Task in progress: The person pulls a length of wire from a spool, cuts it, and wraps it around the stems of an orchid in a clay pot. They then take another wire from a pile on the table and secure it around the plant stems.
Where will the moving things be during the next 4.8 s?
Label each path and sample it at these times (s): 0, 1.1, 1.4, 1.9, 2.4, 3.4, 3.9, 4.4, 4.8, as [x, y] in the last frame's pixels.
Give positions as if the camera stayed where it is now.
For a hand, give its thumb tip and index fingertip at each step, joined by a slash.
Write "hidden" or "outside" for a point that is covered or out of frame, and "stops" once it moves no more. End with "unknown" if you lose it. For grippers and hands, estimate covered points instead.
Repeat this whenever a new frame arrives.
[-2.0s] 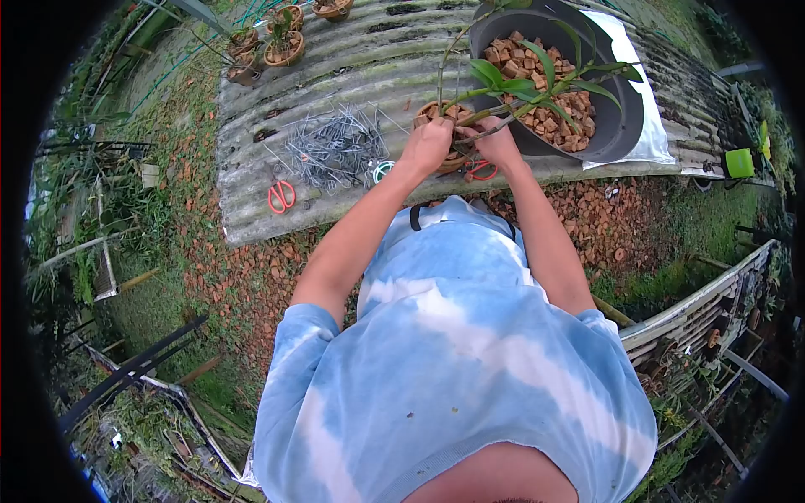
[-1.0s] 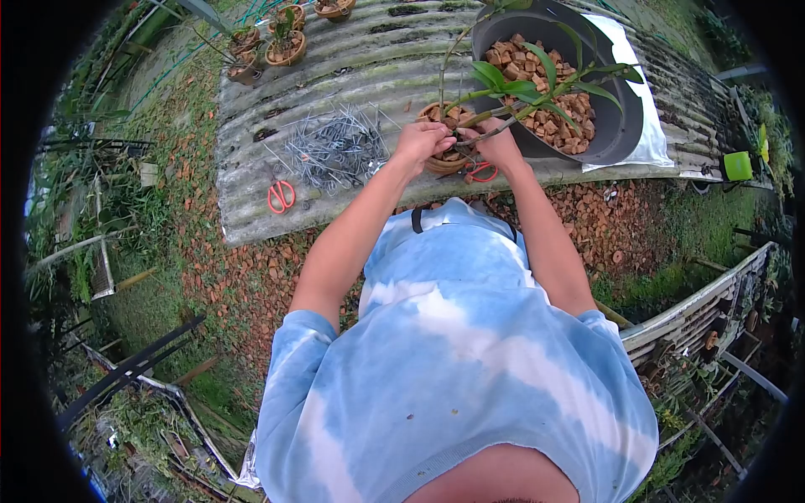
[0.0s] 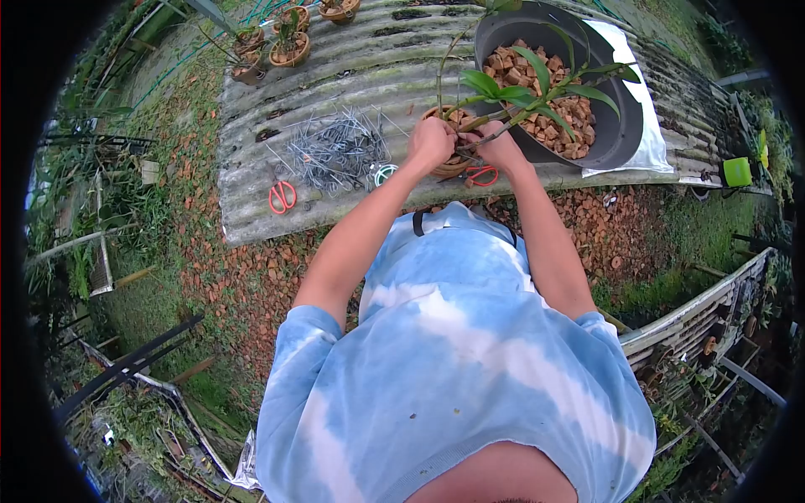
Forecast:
right hand: [464, 136]/[462, 131] [481, 156]/[482, 144] [474, 167]/[477, 163] [467, 167]/[473, 163] stops

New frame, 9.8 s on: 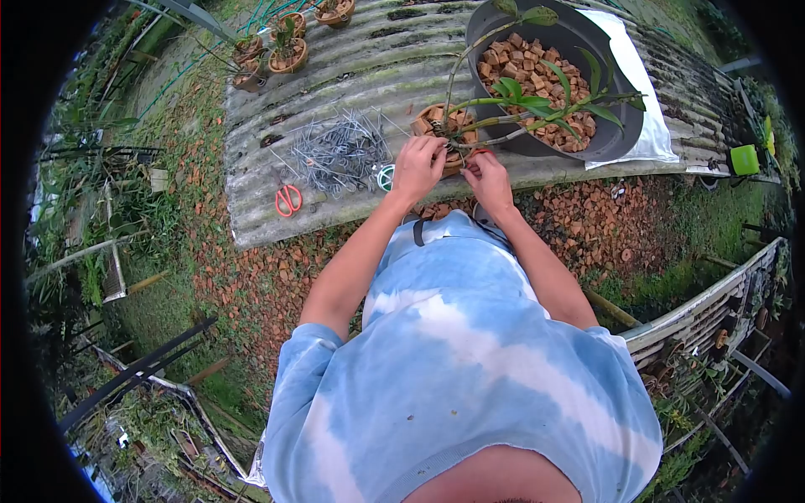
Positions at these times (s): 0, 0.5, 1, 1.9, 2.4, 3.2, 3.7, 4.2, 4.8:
left hand: [444, 152]/[444, 143] [447, 163]/[447, 153] [450, 169]/[449, 159] [446, 168]/[442, 167] [445, 172]/[440, 169] [466, 172]/[463, 166] [449, 144]/[444, 137] [463, 127]/[460, 122] [451, 132]/[445, 131]
right hand: [465, 171]/[471, 164] [460, 174]/[467, 165] [460, 170]/[462, 164] [454, 176]/[456, 174] [461, 173]/[465, 161] [463, 154]/[474, 120] [467, 162]/[471, 124] [468, 159]/[469, 133] [466, 163]/[468, 134]

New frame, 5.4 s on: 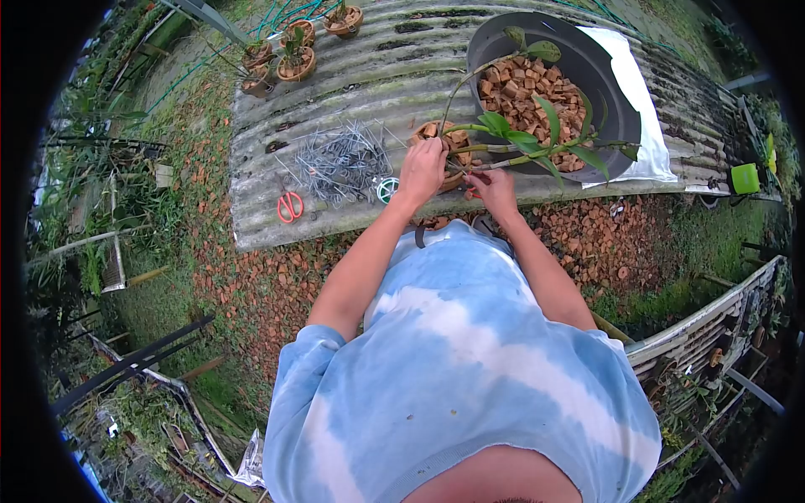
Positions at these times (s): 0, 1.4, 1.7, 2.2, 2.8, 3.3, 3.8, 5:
left hand: [446, 153]/[441, 152] [452, 150]/[452, 145] [453, 161]/[447, 157] [451, 156]/[444, 156] [453, 157]/[447, 158] [455, 159]/[451, 156] [452, 159]/[450, 162] [462, 159]/[461, 154]
right hand: [469, 177]/[470, 174] [480, 177]/[471, 168] [482, 176]/[471, 167] [483, 174]/[472, 166] [484, 178]/[476, 172] [485, 178]/[477, 174] [487, 180]/[479, 172] [495, 184]/[486, 179]

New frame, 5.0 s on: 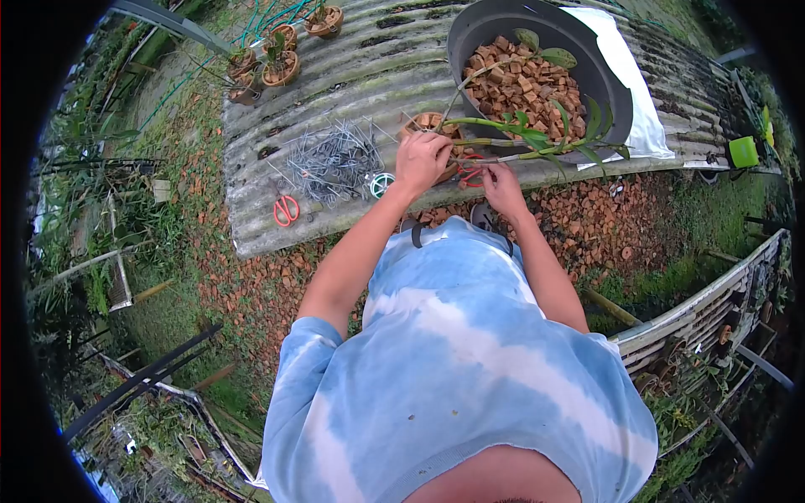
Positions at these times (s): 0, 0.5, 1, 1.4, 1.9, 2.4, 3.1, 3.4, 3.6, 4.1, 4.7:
bent gray metal wire: [468, 163] [463, 184] [472, 200] [472, 192] [433, 202] [420, 173] [410, 169] [413, 162] [417, 158] [420, 153] [419, 150]
left hand: [449, 149]/[448, 144] [445, 153]/[444, 149] [452, 153]/[452, 150] [442, 149]/[438, 143] [435, 191]/[423, 174] [419, 174]/[419, 160] [405, 177]/[408, 164] [406, 170]/[412, 160] [407, 167]/[412, 159] [405, 166]/[408, 157] [413, 175]/[410, 168]
right hand: [485, 172]/[476, 167] [486, 198]/[481, 192] [496, 238]/[492, 232] [496, 229]/[490, 223] [439, 219]/[438, 209] [413, 195]/[417, 187] [410, 186]/[419, 176] [422, 172]/[422, 159] [427, 167]/[428, 159] [424, 168]/[431, 154] [426, 144]/[430, 147]

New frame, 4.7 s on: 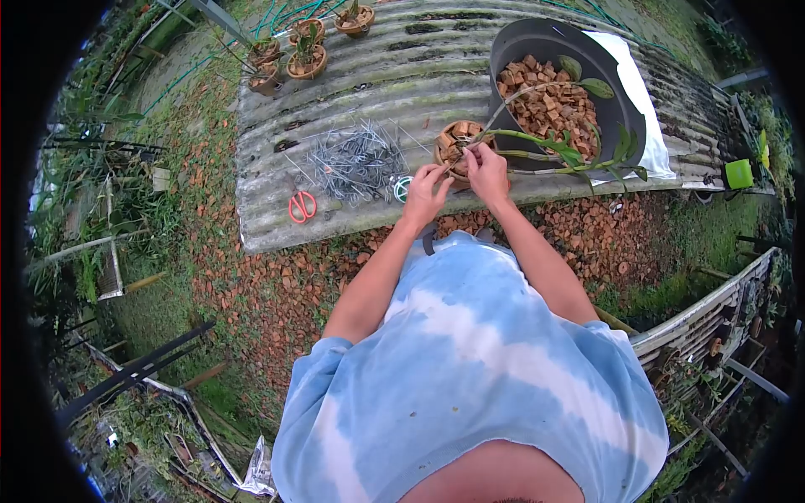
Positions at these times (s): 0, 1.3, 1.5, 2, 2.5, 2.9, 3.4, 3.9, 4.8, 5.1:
bent gray metal wire: [458, 156] [454, 161] [453, 161] [453, 160] [453, 161] [459, 155] [472, 167] stops
right hand: [465, 151]/[468, 154] [467, 151]/[470, 153] [466, 150]/[469, 152] [465, 149]/[469, 150] [465, 151]/[470, 153] [465, 150]/[470, 150] [510, 168]/[511, 162] [487, 161]/[487, 157] stops

